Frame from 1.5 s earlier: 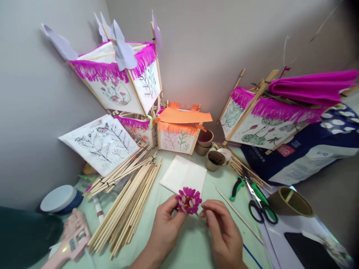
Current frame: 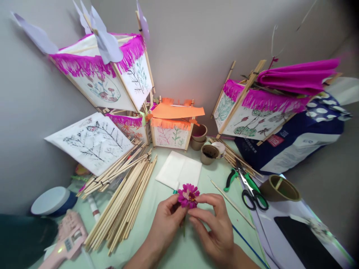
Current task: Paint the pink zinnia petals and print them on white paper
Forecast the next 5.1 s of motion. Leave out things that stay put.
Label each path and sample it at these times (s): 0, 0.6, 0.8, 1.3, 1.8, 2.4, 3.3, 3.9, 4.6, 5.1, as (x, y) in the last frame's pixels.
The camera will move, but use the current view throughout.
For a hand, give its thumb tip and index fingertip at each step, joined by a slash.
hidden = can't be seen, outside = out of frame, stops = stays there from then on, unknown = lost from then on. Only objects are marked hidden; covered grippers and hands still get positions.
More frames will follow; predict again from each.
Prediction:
left hand: (194, 203)/(194, 206) (195, 207)/(194, 211) (197, 209)/(194, 208) (194, 204)/(194, 207) (195, 209)/(194, 210) (197, 204)/(194, 206) (197, 203)/(195, 207) (195, 203)/(194, 208) (194, 202)/(191, 207) (199, 207)/(195, 207)
right hand: (197, 215)/(190, 212) (201, 207)/(196, 203) (201, 209)/(193, 207) (202, 216)/(198, 207) (199, 211)/(192, 207) (201, 210)/(196, 209) (199, 210)/(196, 210) (205, 206)/(202, 199) (208, 203)/(205, 198) (201, 206)/(200, 202)

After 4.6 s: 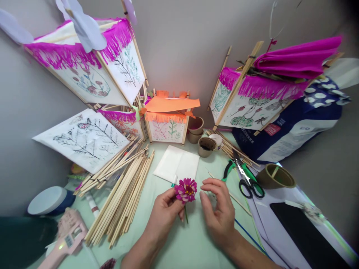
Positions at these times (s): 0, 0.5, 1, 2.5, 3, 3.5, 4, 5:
pink zinnia flower: (186, 190) (189, 192) (161, 176) (170, 213) (180, 201) (179, 203) (197, 194) (189, 195)
blue paintbrush: (238, 223) (238, 223) (224, 209) (240, 215) hidden hidden hidden (247, 221)
left hand: (191, 194)/(189, 199) (196, 199)/(192, 199) (165, 181)/(166, 183) (173, 221)/(170, 227) (183, 205)/(179, 212) (178, 203)/(178, 207) (190, 194)/(196, 194) (187, 186)/(185, 190)
right hand: (205, 195)/(202, 190) (198, 197)/(196, 194) (191, 192)/(188, 188) (241, 210)/(239, 210) (215, 206)/(213, 195) (231, 202)/(223, 196) (203, 190)/(191, 193) (190, 184)/(188, 191)

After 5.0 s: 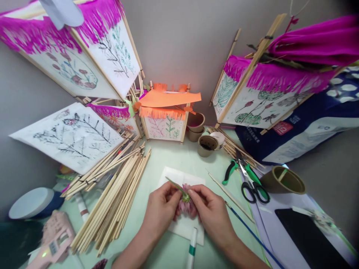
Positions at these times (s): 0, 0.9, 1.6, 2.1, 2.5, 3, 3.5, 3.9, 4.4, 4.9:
pink zinnia flower: (186, 200) (181, 194) (183, 205) (183, 206) (180, 205) (183, 210) (181, 207) (185, 207) (181, 205) (183, 203)
folded white paper sheet: (183, 213) (183, 213) (184, 221) stops
left hand: (184, 190)/(182, 193) (180, 198)/(182, 193) (158, 208)/(162, 199) (176, 211)/(182, 211) (172, 214)/(178, 212) (180, 220)/(183, 215) (180, 216)/(184, 211) (180, 213)/(184, 211) (179, 212)/(184, 207) (178, 211)/(184, 207)
right hand: (187, 188)/(185, 195) (189, 197)/(183, 195) (203, 201)/(200, 199) (190, 207)/(185, 205) (197, 202)/(191, 201) (200, 201)/(194, 200) (198, 201)/(193, 203) stops

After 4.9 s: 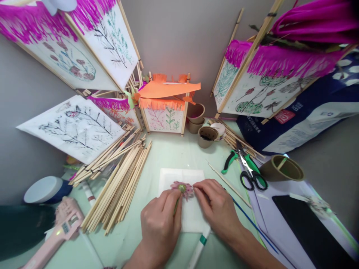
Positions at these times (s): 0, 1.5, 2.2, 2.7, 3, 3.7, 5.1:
left hand: (178, 196)/(183, 192) (180, 191)/(185, 188) (178, 188)/(183, 184) (178, 189)/(183, 185) (178, 189)/(183, 185) (178, 191)/(184, 187) (178, 194)/(183, 194)
right hand: (197, 189)/(193, 190) (200, 200)/(188, 205) (203, 197)/(186, 194) (202, 199)/(186, 196) (201, 201)/(187, 202) (199, 200)/(189, 207) (202, 200)/(189, 203)

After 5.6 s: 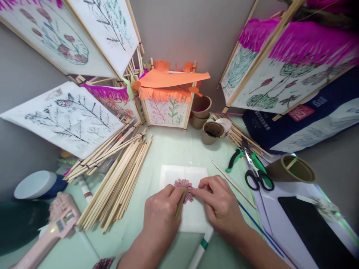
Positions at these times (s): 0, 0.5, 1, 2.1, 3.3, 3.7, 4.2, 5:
pink zinnia flower: (184, 190) (185, 189) (185, 189) (189, 173) (193, 185) (191, 183) (166, 172) (177, 134)
left hand: (180, 193)/(185, 193) (179, 192)/(187, 189) (179, 192)/(187, 189) (187, 176)/(191, 172) (191, 183)/(196, 182) (186, 180)/(193, 180) (167, 169)/(159, 178) (175, 140)/(177, 138)
right hand: (209, 194)/(192, 195) (211, 189)/(196, 184) (216, 183)/(201, 175) (223, 182)/(210, 174) (219, 181)/(208, 175) (219, 181)/(207, 175) (216, 182)/(204, 177) (215, 181)/(203, 177)

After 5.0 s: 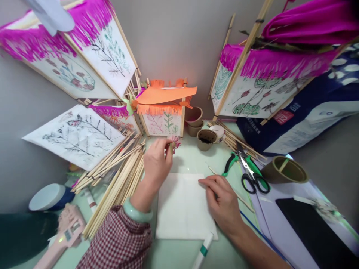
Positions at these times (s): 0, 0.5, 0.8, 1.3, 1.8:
pink zinnia flower: (174, 143) (168, 143) (159, 151) (142, 174) (141, 175)
left hand: (172, 150)/(174, 147) (168, 149)/(171, 148) (157, 150)/(156, 151) (139, 168)/(141, 170) (135, 175)/(137, 172)
right hand: (212, 187)/(200, 184) (211, 187)/(200, 184) (210, 187)/(199, 184) (208, 188)/(199, 185) (172, 176)/(173, 166)

